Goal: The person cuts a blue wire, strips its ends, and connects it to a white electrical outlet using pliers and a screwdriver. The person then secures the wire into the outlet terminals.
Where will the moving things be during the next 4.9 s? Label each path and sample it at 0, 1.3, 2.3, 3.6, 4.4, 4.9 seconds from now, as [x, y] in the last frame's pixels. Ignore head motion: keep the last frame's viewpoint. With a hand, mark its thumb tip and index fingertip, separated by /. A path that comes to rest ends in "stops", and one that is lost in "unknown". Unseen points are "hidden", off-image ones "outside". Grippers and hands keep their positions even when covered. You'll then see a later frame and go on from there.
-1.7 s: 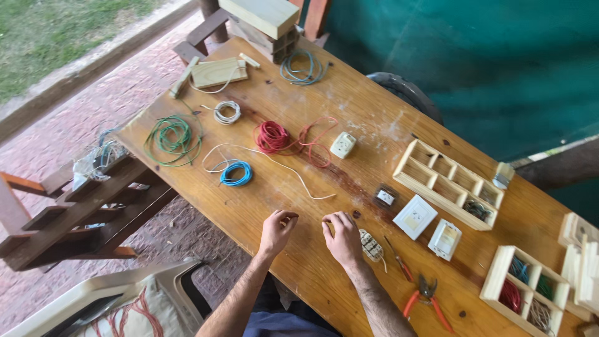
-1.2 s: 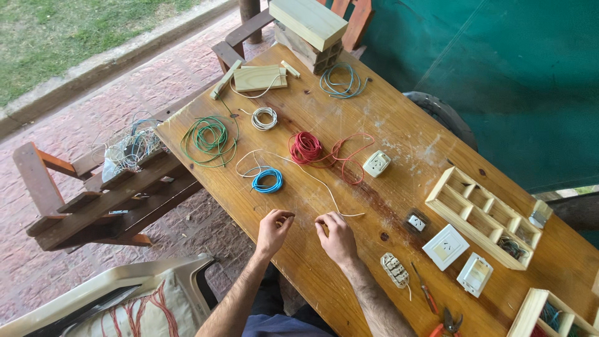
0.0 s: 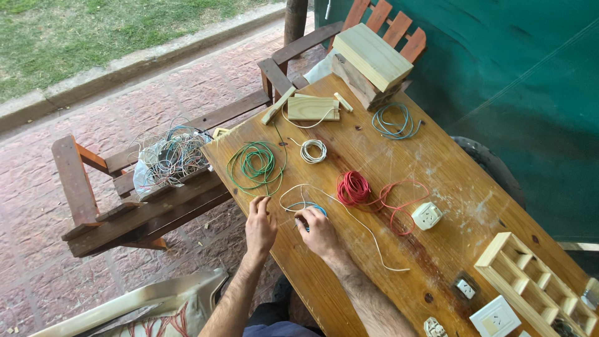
green wire coil: [256, 164] [256, 166] [266, 199] [253, 213] [265, 179] [255, 166]
left hand: [275, 214]/[270, 197] [297, 215]/[300, 215] [340, 279]/[339, 277] [251, 219]/[217, 205] [256, 166]/[259, 155] [286, 189]/[288, 184]
right hand: [296, 220]/[294, 216] [326, 211]/[325, 208] [370, 301]/[373, 300] [333, 243]/[327, 241] [285, 166]/[268, 154] [315, 192]/[314, 188]

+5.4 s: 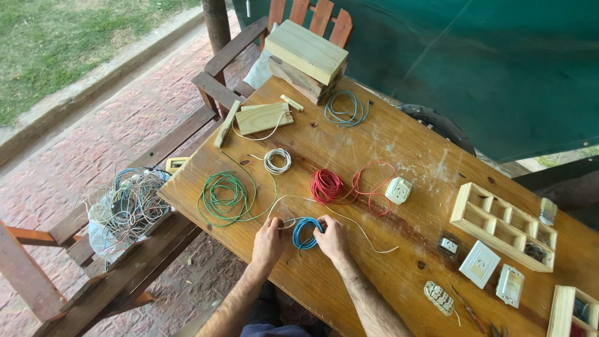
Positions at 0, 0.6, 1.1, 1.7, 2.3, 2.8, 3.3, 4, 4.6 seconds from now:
bright blue wire coil: [307, 233] [323, 217] [342, 239] [382, 287] [386, 282] [392, 284] [388, 281] [390, 281] [401, 283]
loose white wire: [320, 204] [304, 203] [319, 203] stops
left hand: [282, 232]/[282, 225] [280, 220]/[288, 215] [325, 226]/[325, 223] [390, 266]/[394, 262] [396, 306]/[391, 297] [396, 303]/[391, 299] [399, 303]/[392, 301] [400, 303]/[396, 298] [419, 302]/[416, 298]
right hand: [316, 227]/[317, 222] [333, 218]/[337, 212] [350, 238]/[354, 229] [385, 284]/[385, 279] [414, 306]/[416, 304] [455, 322]/[454, 318] [450, 327]/[447, 328] [451, 333]/[448, 326] outside

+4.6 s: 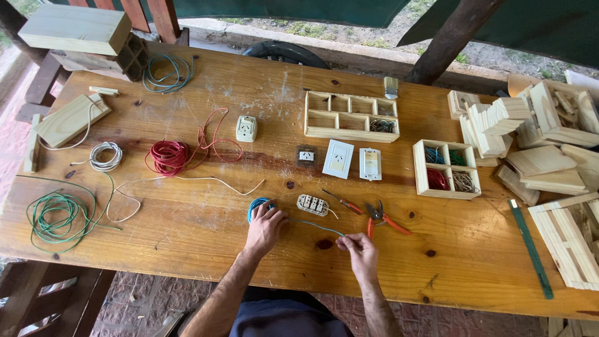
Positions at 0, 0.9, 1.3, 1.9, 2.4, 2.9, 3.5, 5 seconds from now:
orange-handled pliers: [376, 217] [376, 217] [376, 217] [376, 217] [376, 217] [376, 217] [377, 217] [297, 235]
right hand: [344, 237]/[346, 238] [336, 233]/[338, 233] [338, 233]/[338, 232] [338, 232]/[335, 230] [339, 232]/[336, 230] [340, 235]/[338, 233] [370, 230]/[392, 215] [295, 246]/[300, 242]

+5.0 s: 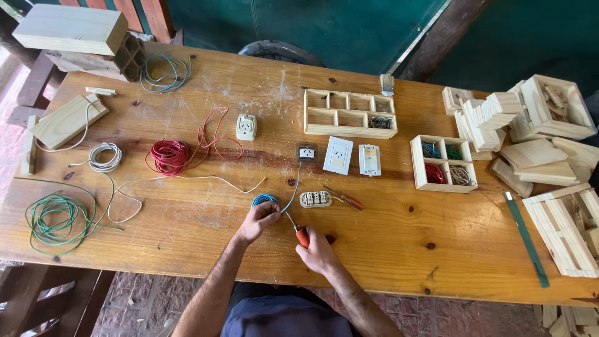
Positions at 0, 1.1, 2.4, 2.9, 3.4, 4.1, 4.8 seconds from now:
bright blue wire coil: [265, 203] [264, 204] [265, 204] [264, 204] [261, 207] [217, 226] [226, 222]
orange-handled pliers: [299, 232] [296, 228] [293, 227] [299, 226] [310, 226] [324, 221] [349, 224]
short blue wire piece: hidden hidden hidden [280, 176] [280, 176] [280, 176] [297, 180]
left hand: [280, 214]/[282, 213] [283, 215]/[280, 214] [281, 216]/[278, 223] [281, 216]/[282, 217] [277, 215]/[280, 206] [255, 217]/[253, 199] [288, 181]/[290, 177]
right hand: [298, 243]/[303, 239] [291, 236]/[299, 230] [286, 235]/[296, 231] [291, 234]/[302, 231] [303, 234]/[312, 234] [313, 222]/[319, 224] [342, 231]/[350, 228]

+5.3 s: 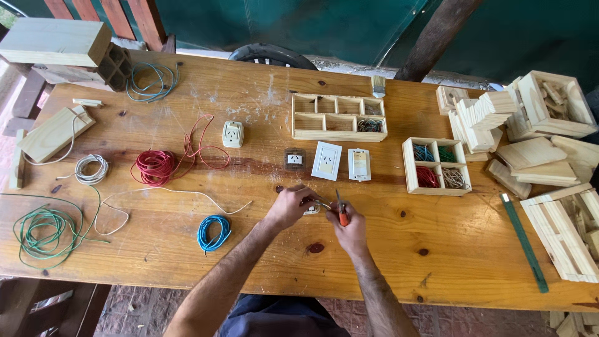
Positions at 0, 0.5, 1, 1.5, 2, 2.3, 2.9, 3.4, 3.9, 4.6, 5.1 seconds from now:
orange-handled pliers: [342, 212] [343, 205] [353, 207] [352, 211] [350, 211] [349, 210] [350, 211] [331, 217] stops
short blue wire piece: [318, 201] [317, 197] [318, 198] [319, 201] [318, 200] [318, 200] [318, 193] [304, 201] [312, 195] [314, 203] [271, 218]
left hand: [316, 203]/[317, 198] [311, 195]/[312, 191] [295, 204]/[296, 199] [294, 204]/[295, 195] [296, 201]/[299, 198] [296, 202]/[298, 198] [302, 195]/[303, 186] [309, 195]/[313, 194] [312, 201]/[312, 199] [318, 203]/[317, 205] [318, 199]/[317, 196]
right hand: [326, 213]/[330, 206] [330, 209]/[336, 204] [339, 214]/[345, 208] [341, 221]/[346, 214] [340, 220]/[345, 215] [338, 220]/[345, 216] [336, 220]/[342, 216] [319, 225]/[323, 226] [319, 221]/[326, 221] [322, 222]/[331, 218] [321, 225]/[329, 223]

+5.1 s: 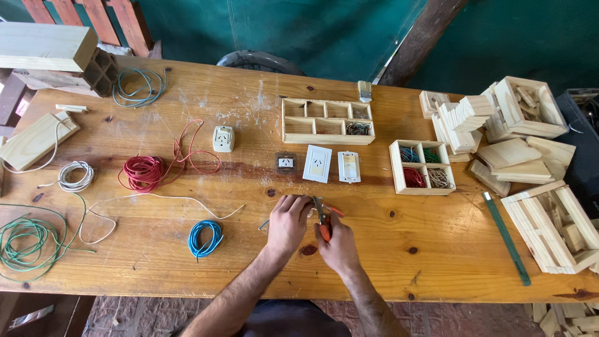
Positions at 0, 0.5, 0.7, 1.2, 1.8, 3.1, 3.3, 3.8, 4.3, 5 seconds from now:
orange-handled pliers: [322, 221] [326, 223] [327, 224] [328, 226] [332, 228] [327, 233] [327, 233] [331, 230] [316, 232] [323, 233]
short blue wire piece: [266, 223] [313, 204] [315, 211] [317, 212] [320, 213] [311, 216] [311, 216] [298, 207] [288, 191] [288, 194]
left hand: [311, 203]/[310, 200] [310, 206]/[313, 207] [312, 210]/[314, 214] [318, 211]/[316, 212] [319, 216]/[317, 222] [330, 221]/[312, 221] [327, 220]/[311, 219] [317, 208]/[291, 215] [284, 198]/[291, 200] [281, 202]/[287, 203]
right hand: [315, 228]/[323, 227] [316, 225]/[324, 222] [317, 224]/[322, 218] [315, 223]/[322, 217] [321, 232]/[325, 227] [317, 234]/[319, 237] [318, 233]/[319, 236] [318, 230]/[321, 229] [314, 241]/[319, 238] [323, 246]/[327, 237]

